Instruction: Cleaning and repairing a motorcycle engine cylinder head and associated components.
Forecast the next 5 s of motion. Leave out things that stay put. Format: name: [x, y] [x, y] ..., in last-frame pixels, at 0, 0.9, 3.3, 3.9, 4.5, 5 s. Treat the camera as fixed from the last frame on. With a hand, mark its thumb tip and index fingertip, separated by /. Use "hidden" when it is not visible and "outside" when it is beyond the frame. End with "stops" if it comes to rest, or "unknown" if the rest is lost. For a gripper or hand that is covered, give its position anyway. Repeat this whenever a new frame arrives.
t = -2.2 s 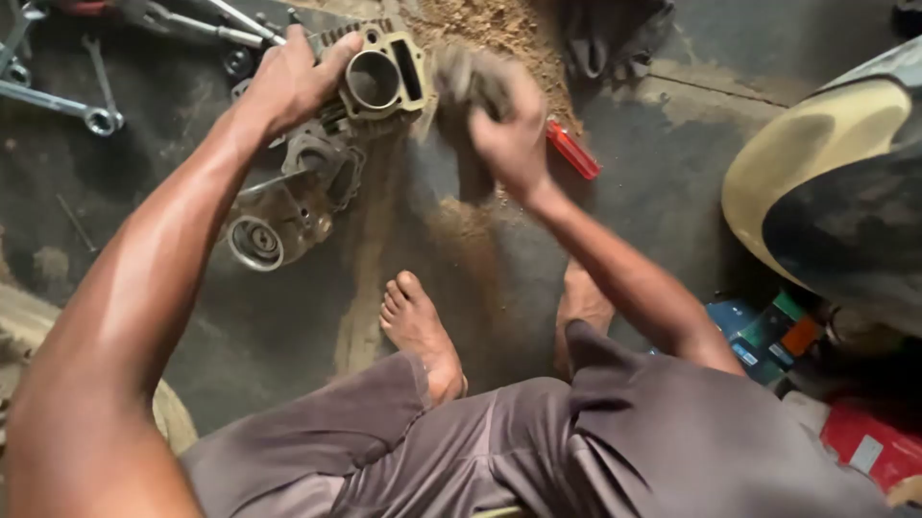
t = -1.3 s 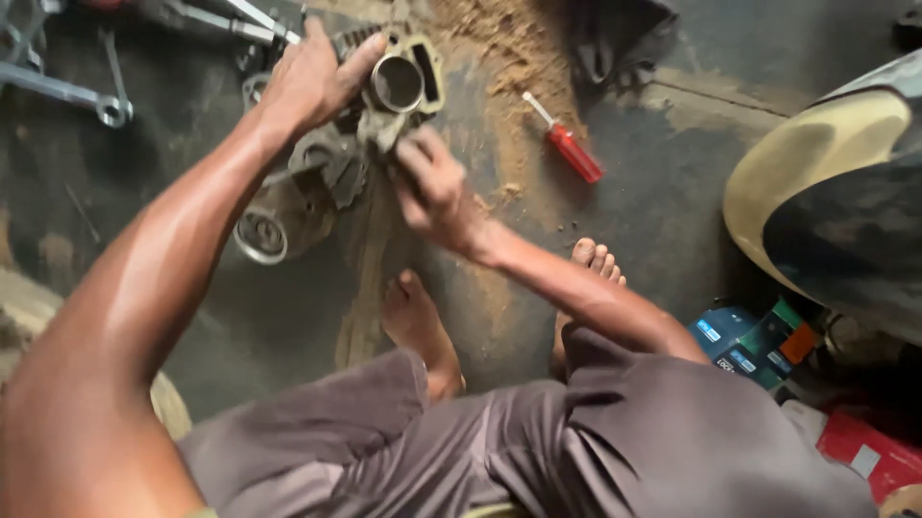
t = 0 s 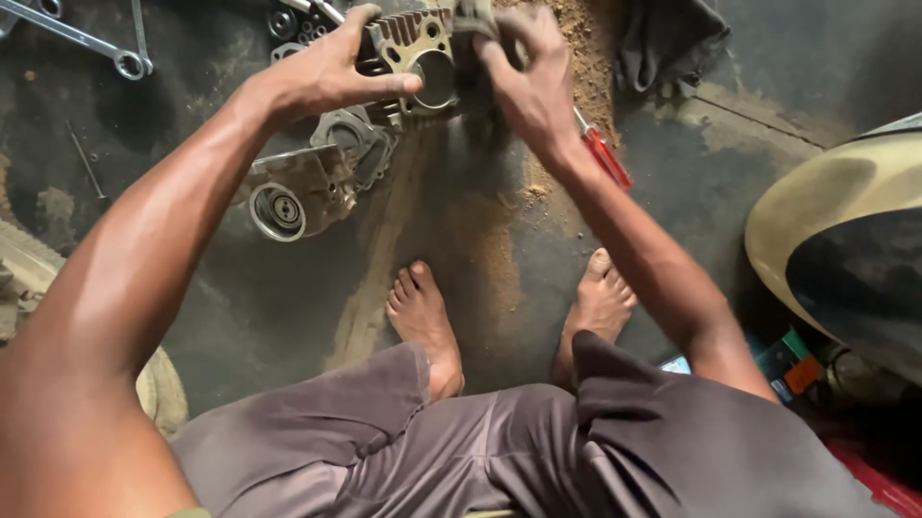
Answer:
finned engine cylinder block: [415, 66] [412, 67] [436, 76] [431, 73] stops
grey-olive cleaning rag: [473, 32] hidden [464, 38] [478, 41] [548, 75] [454, 111]
left hand: [414, 94]/[378, 10] [384, 93]/[387, 25] [410, 75]/[399, 15] [410, 73]/[392, 46] [409, 75]/[393, 40] [414, 76]/[402, 36]

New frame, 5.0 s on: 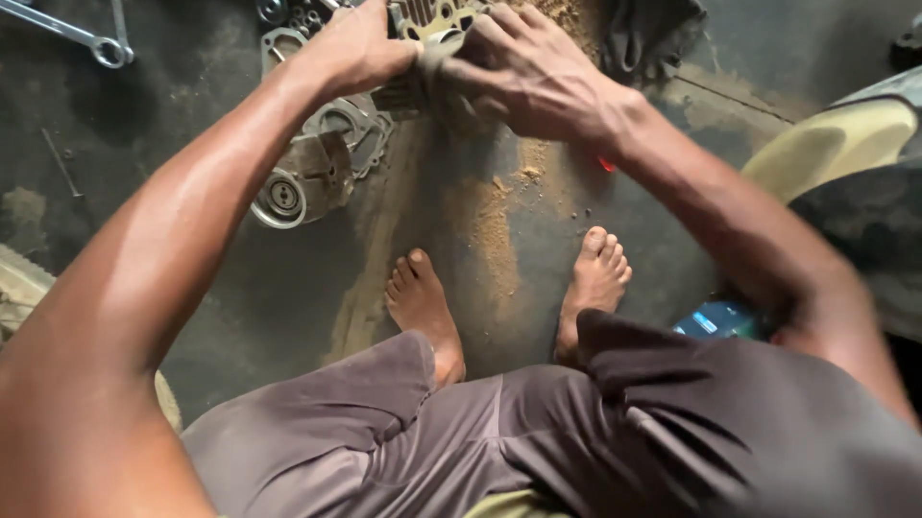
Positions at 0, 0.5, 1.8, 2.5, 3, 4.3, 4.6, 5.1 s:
finned engine cylinder block: [424, 43] [427, 53] [434, 49] [431, 44] [441, 44] [443, 62] stops
grey-olive cleaning rag: [455, 81] [458, 77] [456, 90] [455, 98] [460, 115] [532, 88] [515, 31] [525, 52]
left hand: [409, 49]/[392, 9] [422, 54]/outside [442, 50]/outside [447, 55]/outside [459, 55]/outside [426, 115]/[428, 1] stops
right hand: [491, 106]/[445, 65] [462, 134]/[467, 72] [484, 63]/[494, 70] [477, 86]/[480, 90] [478, 149]/[480, 150] [527, 122]/[514, 115] [503, 85]/[482, 67] [521, 145]/[518, 128]

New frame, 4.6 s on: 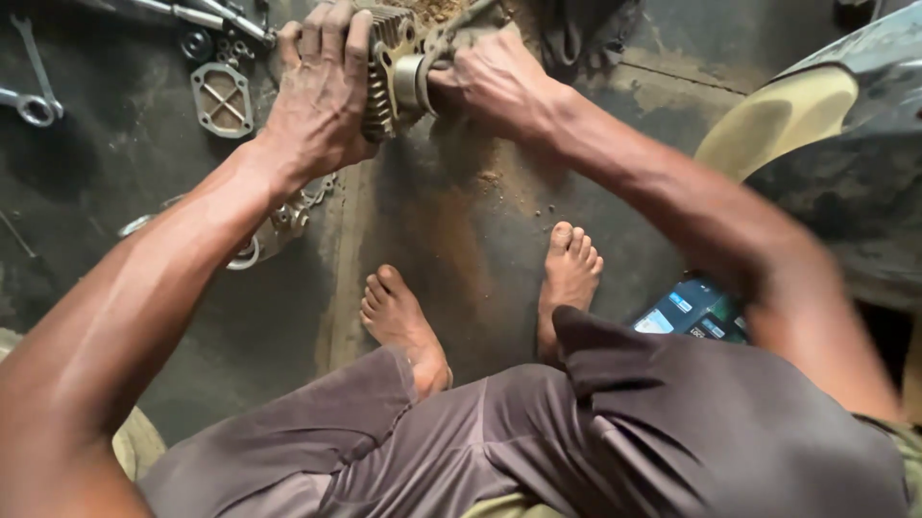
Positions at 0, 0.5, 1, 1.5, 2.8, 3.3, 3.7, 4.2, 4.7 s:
finned engine cylinder block: [383, 75] [377, 75] [383, 84] [394, 58] [455, 52] [468, 90] [459, 85] [429, 53] [431, 59]
grey-olive cleaning rag: [458, 32] [465, 56] [543, 127] [476, 167] [441, 123] [427, 247] [487, 181] [414, 145] [462, 108]
left hand: [378, 131]/[356, 16] [382, 133]/[354, 20] [397, 121]/[361, 33] [375, 87]/[379, 19] [419, 78]/[432, 56] [444, 122]/[458, 75] [430, 97]/[453, 82] [385, 61]/[417, 47] [375, 51]/[428, 41]
right hand: [454, 88]/[430, 73] [475, 152]/[471, 133] [546, 194]/[573, 195] [481, 223]/[478, 198] [409, 152]/[413, 136] [454, 218]/[406, 152] [478, 229]/[473, 196] [399, 176]/[405, 138] [459, 131]/[451, 108]

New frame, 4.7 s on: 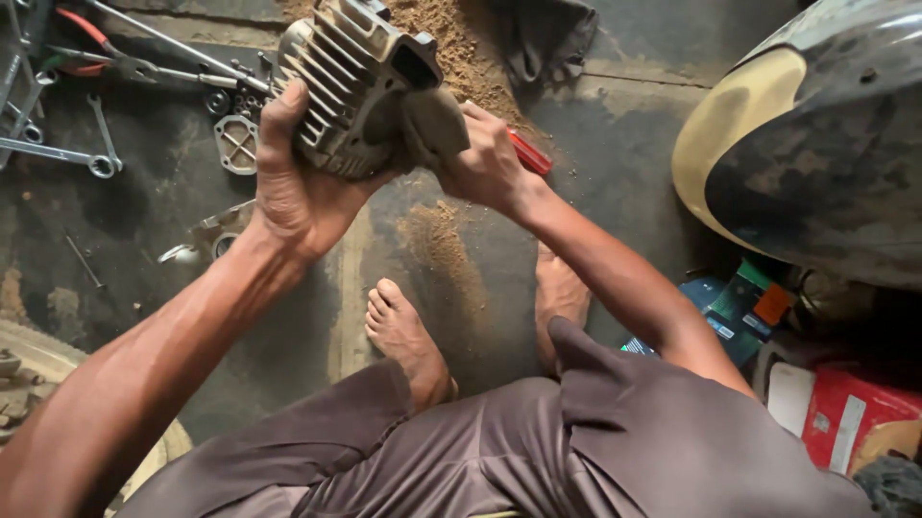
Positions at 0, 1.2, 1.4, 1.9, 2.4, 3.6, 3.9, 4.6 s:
finned engine cylinder block: [357, 89] [367, 119] [365, 113] [366, 128] [377, 115] [354, 133] [352, 123] [357, 145]
grey-olive cleaning rag: [429, 127] [422, 210] [422, 138] [397, 210] [355, 154] [441, 173] [412, 149] [415, 172]
left hand: [288, 93]/[364, 73] [301, 116]/[368, 91] [301, 117]/[370, 99] [301, 125]/[369, 102] [314, 130]/[364, 127] [305, 133]/[345, 127] [320, 130]/[356, 124] [328, 146]/[355, 135]
right hand: [432, 148]/[417, 128] [408, 212]/[402, 190] [402, 184]/[409, 171] [421, 218]/[414, 209] [369, 193]/[377, 172] [454, 195]/[445, 170] [420, 178]/[414, 125] [413, 194]/[418, 167]

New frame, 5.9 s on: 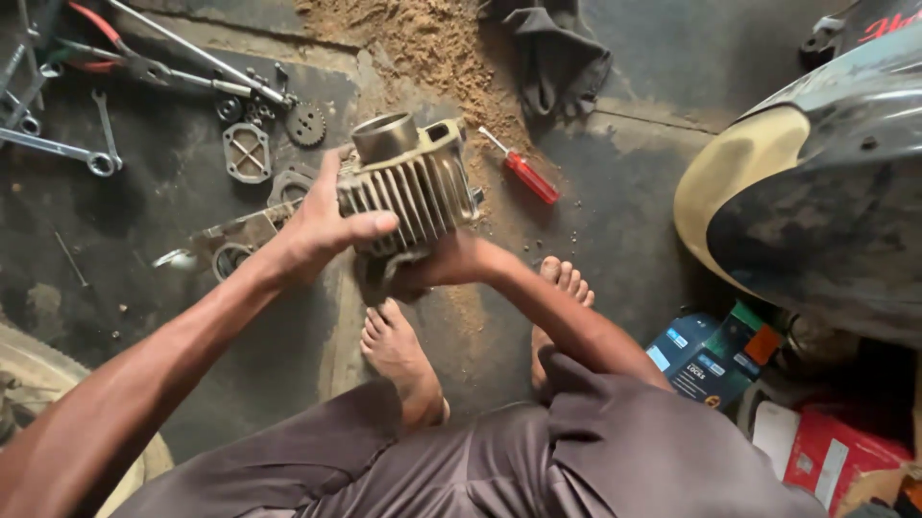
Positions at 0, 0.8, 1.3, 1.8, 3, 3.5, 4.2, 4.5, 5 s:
finned engine cylinder block: [409, 187] [422, 209] [460, 143] [422, 155] [308, 351] [258, 392] [236, 387] [240, 391] [206, 383]
grey-olive cleaning rag: [380, 273] [428, 309] [446, 226] hidden [544, 213] [420, 326] [426, 352] [424, 345] [410, 318]
cylinder head with intake pipe: [242, 245] [242, 245] [242, 245] [242, 245] [242, 245] [242, 245] [242, 245] [242, 245] [258, 266]
left hand: [387, 223]/[368, 151] [407, 262]/[374, 148] [465, 196]/[406, 148] [437, 159]/[374, 161] [319, 353]/[302, 334] [262, 394]/[248, 395] [228, 389]/[245, 382] [211, 386]/[209, 398] [176, 263]/[204, 256]
right hand: [401, 280]/[390, 251] [421, 295]/[394, 254] [430, 219]/[431, 181] [413, 219]/[405, 198] [563, 196]/[532, 201] [429, 342]/[392, 320] [436, 380]/[414, 355] [437, 382]/[411, 344] [486, 205]/[490, 172]

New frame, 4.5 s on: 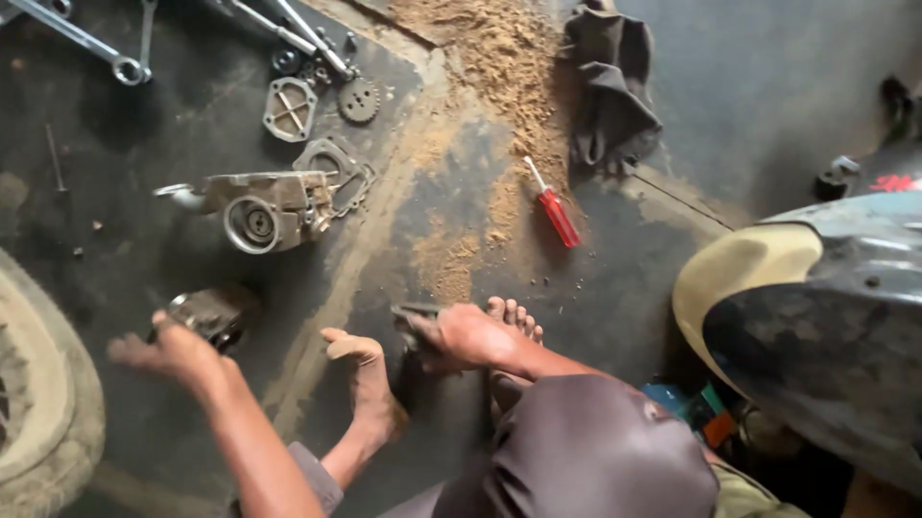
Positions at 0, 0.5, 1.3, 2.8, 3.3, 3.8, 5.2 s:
finned engine cylinder block: [209, 319] [186, 307] stops
grey-olive cleaning rag: [421, 328] [421, 300] stops
red-handled screwdriver: [556, 214] [547, 209] [489, 252] [520, 234] [531, 228] [521, 228] [500, 186]
cylinder head with intake pipe: [271, 210] [279, 197] [299, 201] [434, 146] [486, 147] [460, 126] [476, 138]
left hand: [166, 305]/[151, 319] [173, 161]/[201, 167] [195, 132]/[215, 140] [331, 92]/[344, 101] [504, 137]/[424, 79] [475, 161]/[461, 84] [478, 134]/[467, 98]
right hand: [427, 366]/[411, 324] [530, 217]/[548, 190] [490, 259]/[501, 238] [520, 237]/[531, 221] [539, 231]/[541, 218] [537, 231]/[541, 212] [536, 186]/[536, 168]

